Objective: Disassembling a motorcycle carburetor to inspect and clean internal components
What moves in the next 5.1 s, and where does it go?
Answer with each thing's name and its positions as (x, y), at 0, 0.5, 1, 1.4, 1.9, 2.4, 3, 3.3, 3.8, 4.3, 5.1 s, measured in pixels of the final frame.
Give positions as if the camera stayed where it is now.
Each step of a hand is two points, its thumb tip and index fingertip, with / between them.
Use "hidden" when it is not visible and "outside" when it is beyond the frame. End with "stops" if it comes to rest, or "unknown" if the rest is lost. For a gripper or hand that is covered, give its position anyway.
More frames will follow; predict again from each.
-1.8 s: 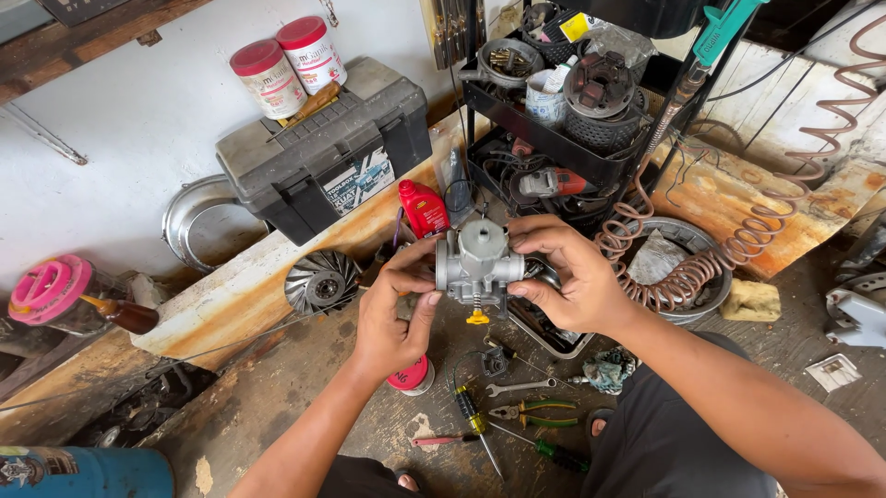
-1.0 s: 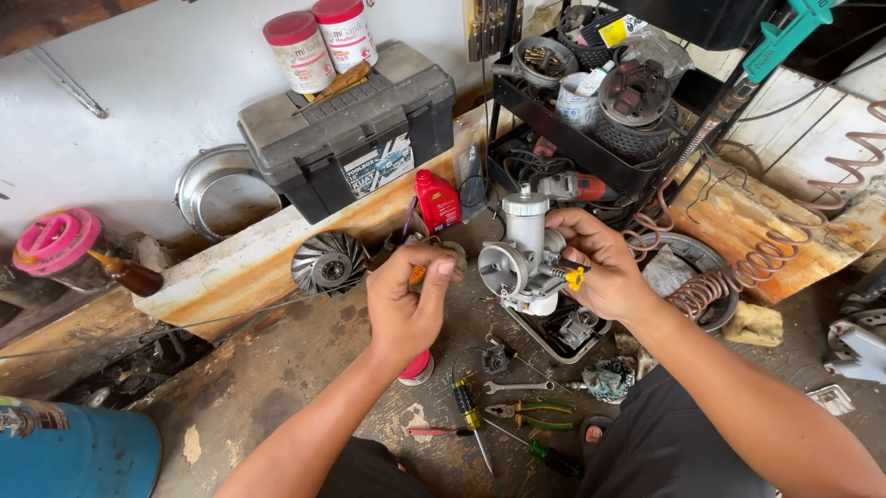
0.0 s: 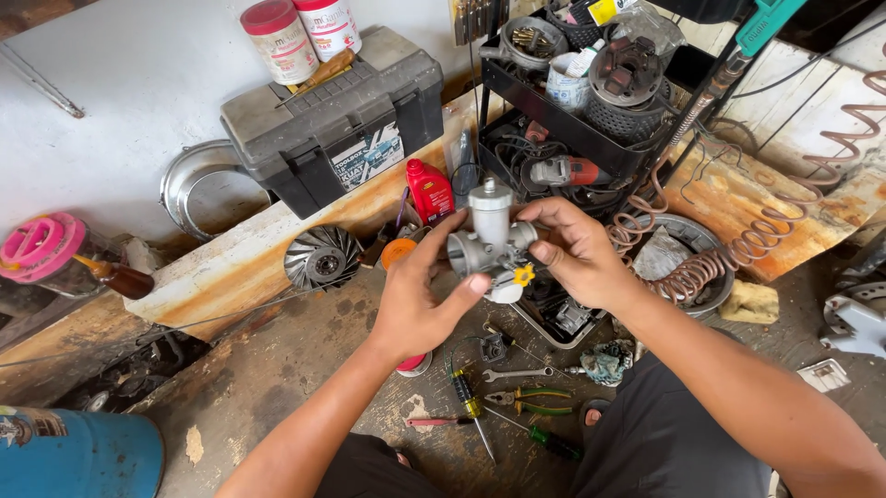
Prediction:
left hand: (482, 279)/(464, 217) (462, 258)/(452, 208) (461, 259)/(456, 211) (455, 260)/(454, 211) (459, 263)/(454, 215) (465, 269)/(455, 215) (460, 273)/(452, 215) (463, 272)/(454, 215) (442, 268)/(448, 216) (438, 265)/(447, 216) (442, 274)/(443, 217)
right hand: (535, 243)/(523, 217) (499, 310)/(509, 217) (501, 293)/(508, 223) (500, 298)/(508, 228) (503, 295)/(511, 226) (503, 293)/(514, 226) (498, 309)/(513, 225) (503, 304)/(513, 229) (495, 316)/(509, 237) (496, 320)/(506, 236) (512, 284)/(500, 233)

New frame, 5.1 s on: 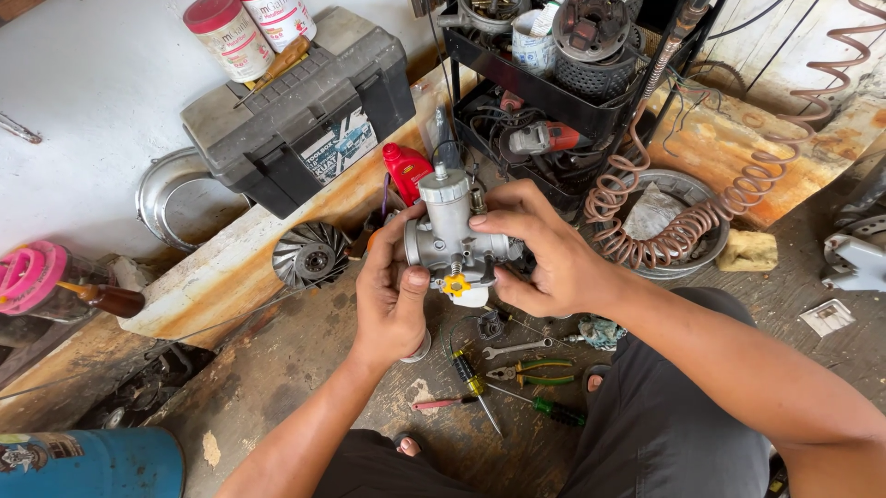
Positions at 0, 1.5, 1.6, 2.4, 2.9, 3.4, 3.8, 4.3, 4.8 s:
left hand: (413, 266)/(411, 204) (419, 260)/(411, 206) (422, 261)/(413, 207) (428, 259)/(417, 211) stops
right hand: (488, 268)/(466, 216) (492, 289)/(476, 205) (492, 283)/(475, 205) (487, 294)/(478, 202) (487, 284)/(477, 204) (488, 276)/(476, 201) (485, 292)/(477, 201) (487, 276)/(476, 203) (485, 285)/(476, 201)

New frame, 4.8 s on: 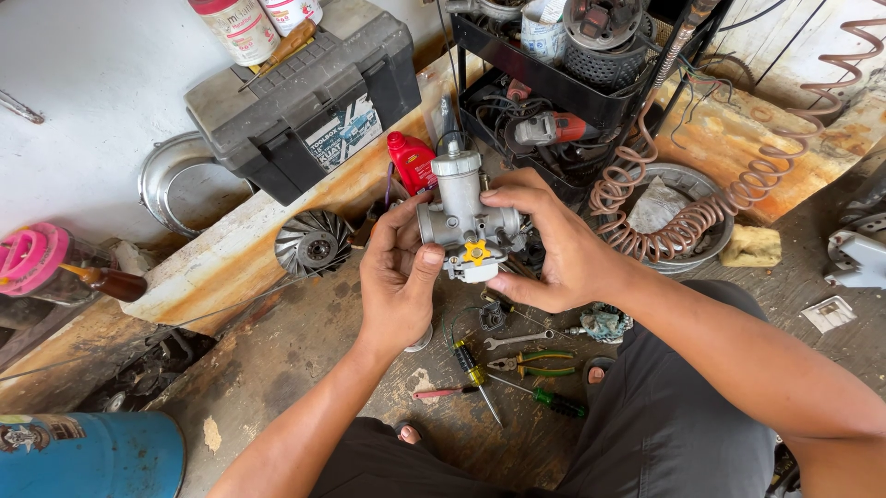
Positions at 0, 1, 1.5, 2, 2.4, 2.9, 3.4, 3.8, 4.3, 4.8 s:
silver carburetor body with yellow knob: (464, 221) (412, 282) (369, 304) (394, 299) (416, 294) (427, 292) (431, 286) (429, 271) (437, 264) (442, 268)
gray metal float bowl: (493, 315) (493, 315) (485, 306) (480, 300) (490, 252) (507, 259) (512, 253) (522, 246) (522, 253) (523, 255)
left hand: (436, 249)/(424, 198) (356, 267)/(396, 261) (319, 287)/(357, 285) (348, 279)/(382, 283) (372, 272)/(403, 270) (399, 298)/(405, 257) (401, 282)/(397, 254) (400, 266)/(387, 252) (422, 280)/(407, 251) (432, 291)/(408, 259)
right hand: (491, 274)/(483, 189) (459, 266)/(423, 238) (492, 323)/(486, 283) (493, 315)/(483, 284) (517, 286)/(498, 221) (534, 291)/(503, 217) (531, 291)/(495, 217) (536, 286)/(520, 204) (532, 298)/(511, 217) (539, 290)/(520, 216)

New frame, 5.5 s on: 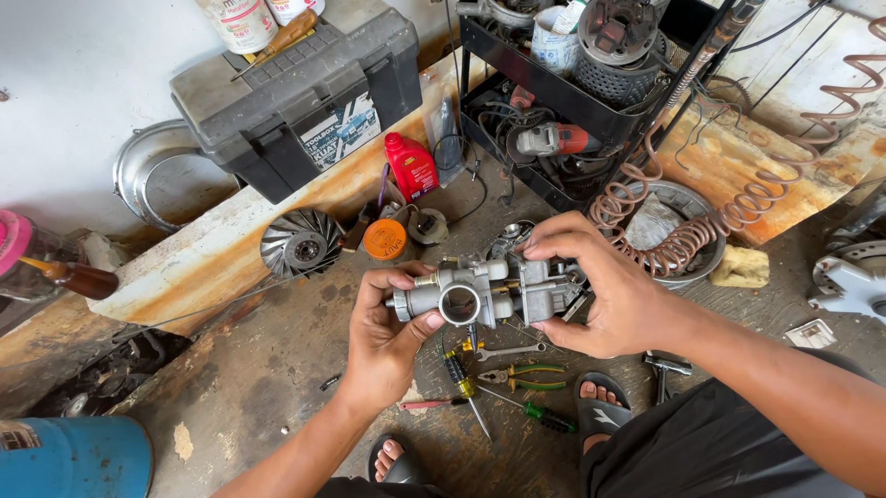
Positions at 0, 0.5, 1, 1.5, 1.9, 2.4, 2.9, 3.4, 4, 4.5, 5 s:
silver carburetor body with yellow knob: (454, 297) (460, 302) (466, 302) (449, 286) (451, 287) (446, 284) (437, 266) (440, 274) (451, 288) (456, 306) (451, 302)
gray metal float bowl: (541, 292) (535, 297) (523, 301) (510, 282) (502, 279) (497, 274) (492, 275) (492, 285) (490, 299) (496, 315) (492, 326)
left hand: (443, 319)/(412, 286) (449, 325)/(417, 292) (454, 327)/(424, 290) (442, 307)/(422, 281) (439, 294)/(430, 282) (421, 286)/(417, 271) (422, 288)/(393, 239) (428, 301)/(396, 232) (439, 314)/(420, 254) (431, 320)/(423, 267) (430, 328)/(421, 253)
right hand: (548, 320)/(532, 253) (541, 323)/(526, 257) (530, 329)/(513, 264) (520, 322)/(514, 244) (514, 304)/(502, 251) (509, 285)/(501, 247) (488, 305)/(491, 249) (483, 322)/(493, 253) (476, 332)/(480, 259) (475, 344)/(494, 274) (470, 355)/(492, 281)

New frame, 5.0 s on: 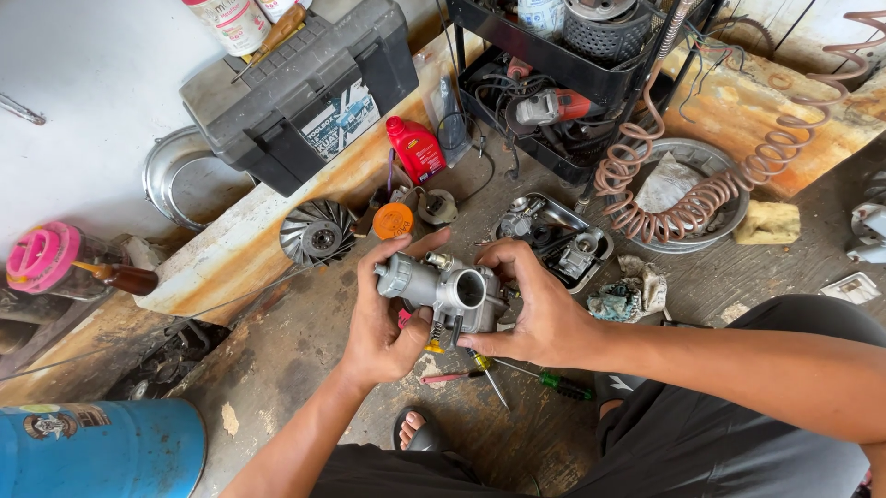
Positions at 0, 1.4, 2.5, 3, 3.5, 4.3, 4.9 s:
silver carburetor body with yellow knob: (443, 288) (433, 278) (416, 266) (410, 263) (421, 275) (420, 274) (412, 271)
gray metal float bowl: (486, 310) (482, 297) (461, 284) (447, 282) (455, 301) stops
left hand: (424, 315)/(407, 241) (477, 321)/(423, 243) (445, 297)/(412, 238) (442, 287)/(376, 236) (441, 313)/(376, 239) (442, 308)/(383, 243) (433, 304)/(382, 248)
right hand: (466, 339)/(484, 264) (469, 310)/(468, 254) (480, 267)/(461, 259) (491, 249)/(478, 245) (567, 294)/(559, 302) (551, 333)/(554, 332) (503, 263)/(499, 256)

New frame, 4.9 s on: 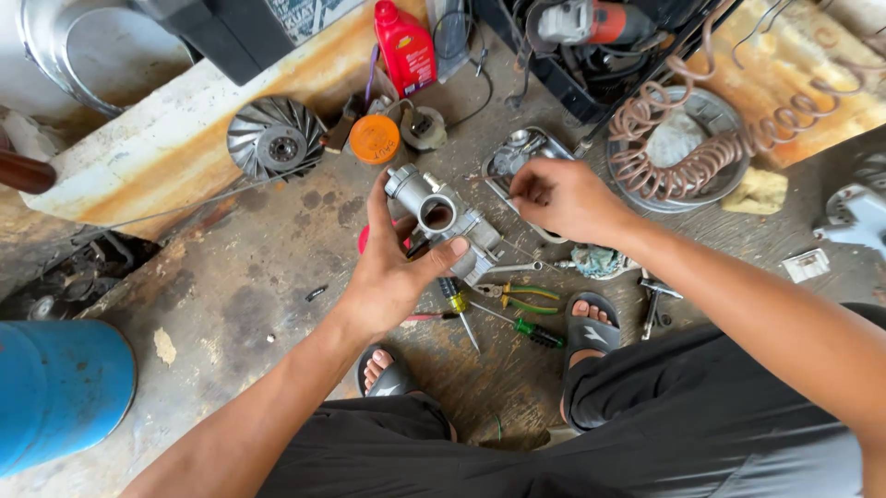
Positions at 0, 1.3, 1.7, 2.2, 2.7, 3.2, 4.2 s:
silver carburetor body with yellow knob: (431, 206) (450, 222) (446, 221) (446, 219) (433, 205) (423, 194) (417, 219)
gray metal float bowl: (475, 245) (492, 266) (494, 261) (489, 255) (484, 234) (470, 218) (449, 228)
small metal screw: (512, 198) (500, 238) (507, 228) (499, 231) hidden hidden hidden
left hand: (456, 249)/(392, 173) (484, 257)/(399, 188) (484, 251)/(391, 187) (483, 246)/(388, 184) (476, 223)/(385, 188) (437, 205)/(413, 178) (391, 215)/(445, 214)
right hand: (521, 207)/(518, 198) (506, 240)/(514, 228) (517, 227)/(507, 226) (502, 234)/(512, 221) (516, 242)/(515, 245) (523, 271)/(526, 265) (514, 276)/(515, 270)

